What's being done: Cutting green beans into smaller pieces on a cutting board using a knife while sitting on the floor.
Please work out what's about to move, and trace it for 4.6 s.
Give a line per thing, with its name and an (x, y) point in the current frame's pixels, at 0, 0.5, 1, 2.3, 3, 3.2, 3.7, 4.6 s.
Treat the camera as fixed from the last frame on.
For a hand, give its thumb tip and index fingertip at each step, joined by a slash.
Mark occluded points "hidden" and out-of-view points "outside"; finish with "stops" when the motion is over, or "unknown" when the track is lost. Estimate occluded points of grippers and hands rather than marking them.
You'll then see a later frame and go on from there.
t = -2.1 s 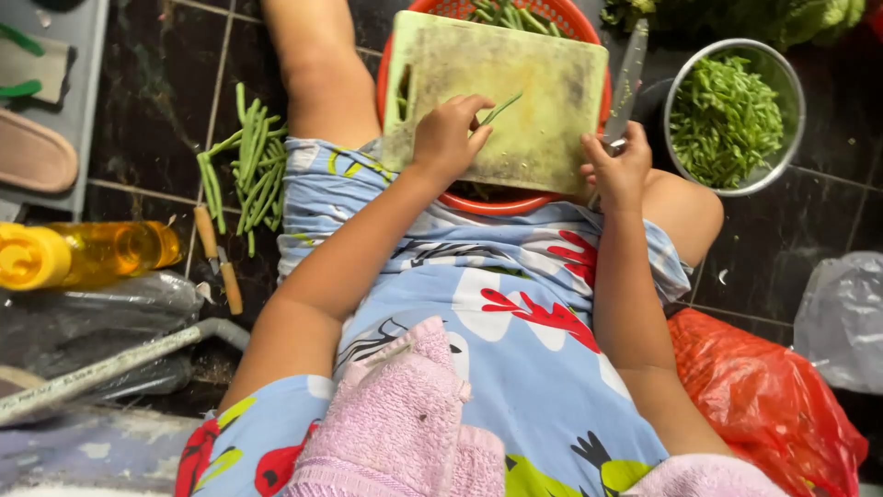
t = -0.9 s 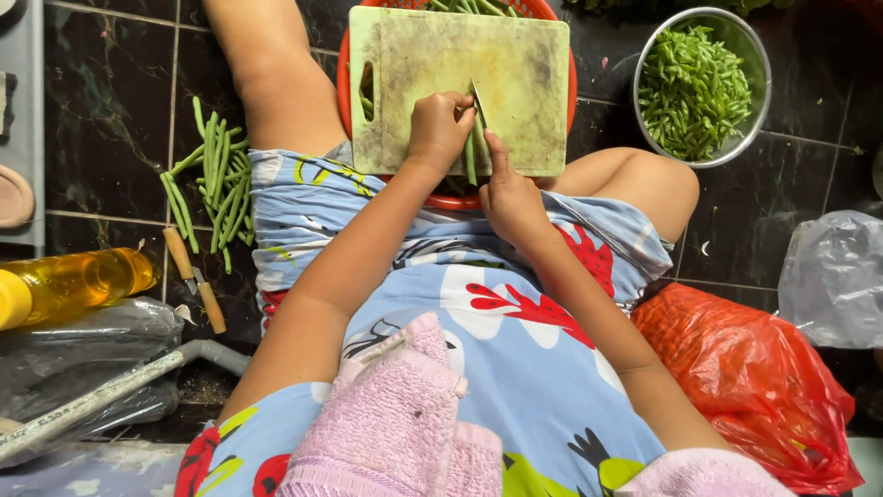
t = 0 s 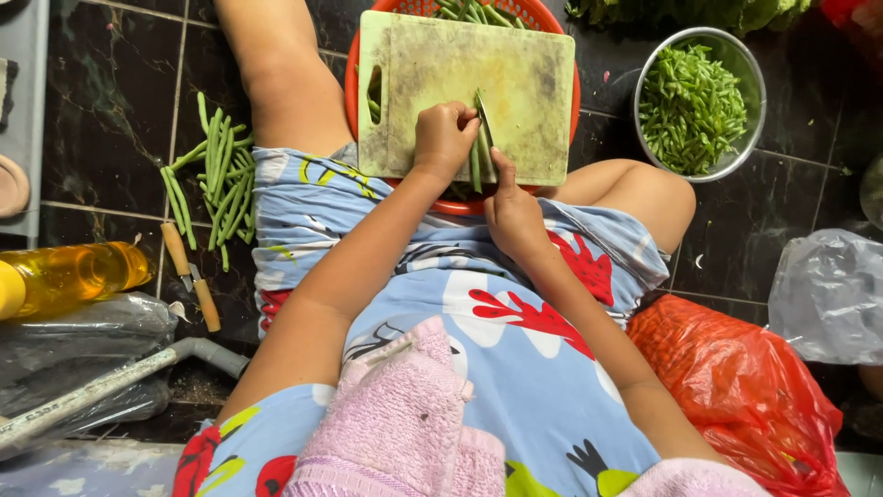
kitchen knife: (490, 138) (501, 118) (488, 136) (477, 107) (477, 125) (468, 104) (478, 136) (476, 140)
right hand: (491, 197)/(493, 153) (499, 172)/(505, 129) (492, 192)/(493, 149) (480, 165)/(481, 119) (481, 183)/(482, 139) (471, 164)/(472, 120) (484, 194)/(484, 153) (484, 198)/(484, 155)

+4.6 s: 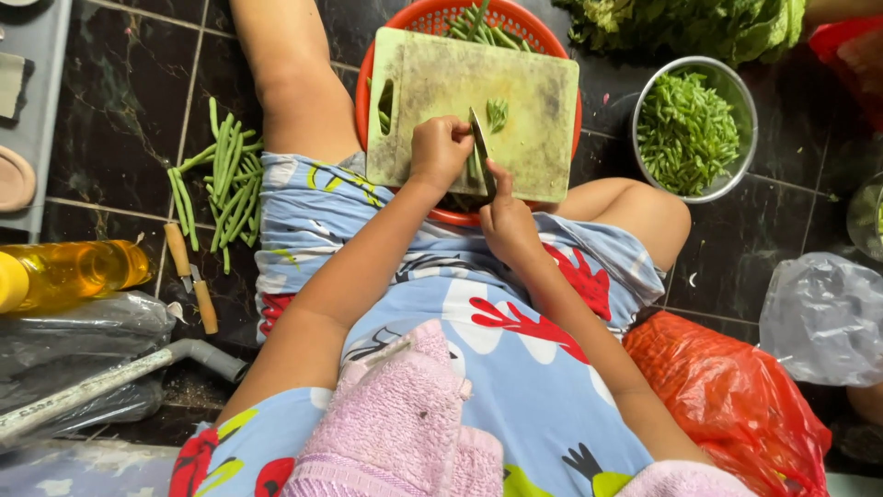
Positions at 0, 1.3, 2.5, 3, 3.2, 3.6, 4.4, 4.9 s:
kitchen knife: (483, 152) (476, 139) (481, 158) (475, 139) (472, 136) (479, 162) (475, 166) (488, 168)
few green beans: (475, 163) (470, 159) (470, 155) (471, 164) (469, 162) (470, 156) (463, 149) hidden
right hand: (489, 209)/(490, 167) (476, 196)/(480, 156) (483, 207)/(487, 168) (479, 197)/(482, 157) (474, 193)/(476, 152) (485, 213)/(486, 176) (482, 217)/(484, 180) (489, 214)/(493, 179)

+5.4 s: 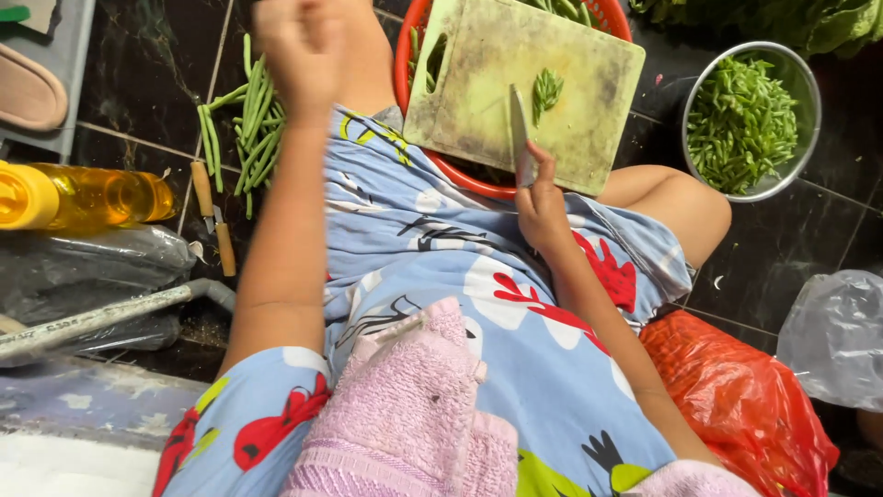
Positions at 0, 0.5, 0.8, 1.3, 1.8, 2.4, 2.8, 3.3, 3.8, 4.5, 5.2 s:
kitchen knife: (521, 141) (517, 134) (518, 137) (551, 134) (549, 131) (525, 127) (519, 108) (520, 130) stops
bunch of green beans: hidden hidden (219, 57) (503, 84) (494, 69) (509, 93) (508, 92) stops
left hand: (321, 20)/(314, 1) (263, 105)/(241, 100) (226, 84)/(202, 72) (500, 107)/(493, 100) (494, 88)/(483, 77) (508, 111)/(504, 103) (505, 113)/(504, 104) (505, 106)/(502, 105) (505, 107)/(501, 107) (509, 107)/(497, 118) (507, 110)/(499, 100)
right hand: (528, 192)/(530, 146) (525, 186)/(527, 139) (520, 187)/(526, 138) (548, 181)/(558, 132) (545, 182)/(556, 134) (521, 179)/(531, 131) (515, 153)/(525, 107) (518, 183)/(527, 139) stops

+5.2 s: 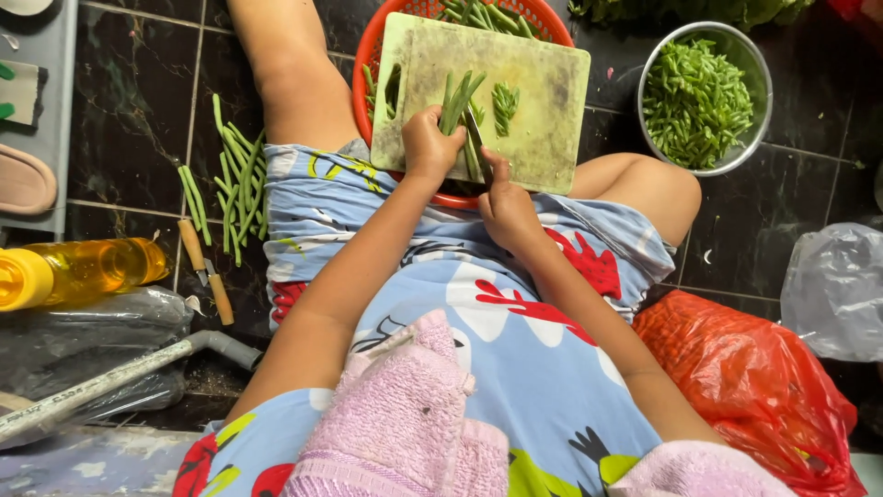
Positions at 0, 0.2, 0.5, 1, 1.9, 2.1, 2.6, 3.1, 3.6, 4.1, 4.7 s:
kitchen knife: (477, 144) (480, 144) (491, 144) (470, 126) (469, 132) (481, 148) (477, 149) (472, 150) (476, 155) (477, 154) (472, 149)
left hand: (461, 127)/(452, 119) (470, 137)/(457, 127) (463, 129)/(455, 121) (466, 125)/(457, 138) (463, 134)/(456, 133) (459, 127)/(446, 115) (460, 128)/(447, 132) (461, 136)/(449, 125) stops
right hand: (482, 195)/(482, 153) (483, 190)/(483, 149) (493, 192)/(495, 146) (481, 172)/(475, 124) (474, 176)/(473, 133) (486, 194)/(488, 154) (486, 203)/(485, 158) (477, 185)/(477, 149) (486, 205)/(485, 168) (484, 202)/(485, 168) (477, 184)/(477, 139)

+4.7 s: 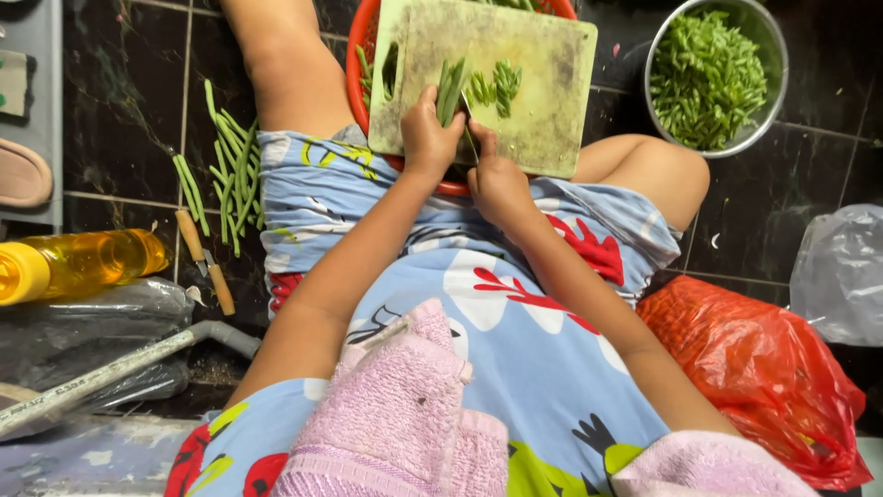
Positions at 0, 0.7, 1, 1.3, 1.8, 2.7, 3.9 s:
kitchen knife: (470, 134) (468, 136) (478, 150) (479, 143) (493, 131) (478, 129) (455, 121)
left hand: (461, 114)/(447, 104) (454, 116)/(439, 99) (452, 115)/(438, 96) (455, 100)/(421, 78) (453, 106)/(443, 96) (461, 116)/(455, 110) (452, 112)/(446, 116)
right hand: (476, 170)/(475, 123) (477, 182)/(476, 145) (491, 196)/(490, 156) (487, 192)/(485, 147) (499, 182)/(500, 136) (486, 182)/(483, 133) (467, 165)/(459, 119)

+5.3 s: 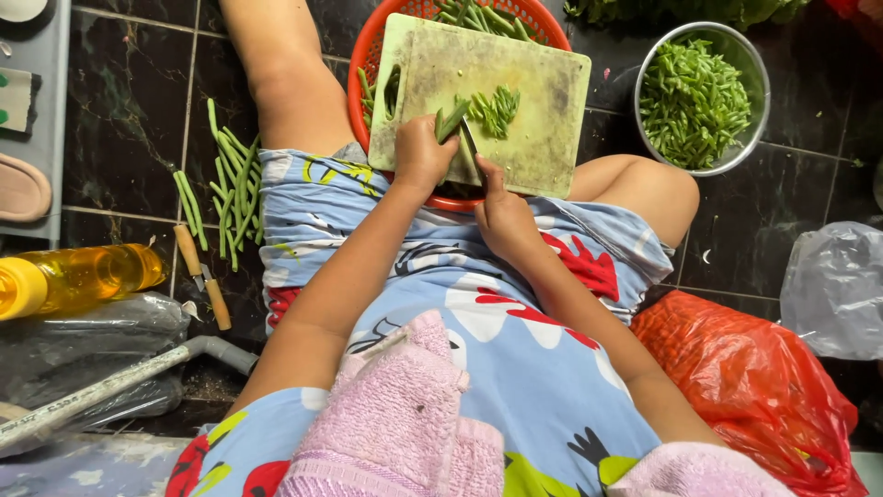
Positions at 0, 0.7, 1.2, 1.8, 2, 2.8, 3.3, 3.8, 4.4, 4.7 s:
right hand: (480, 202)/(479, 161) (477, 196)/(476, 156) (475, 202)/(475, 161) (480, 199)/(482, 160) (478, 200)/(479, 159) (475, 199)/(476, 158) (469, 187)/(468, 148) (480, 201)/(481, 161) (471, 179)/(471, 139) (484, 201)/(486, 163)

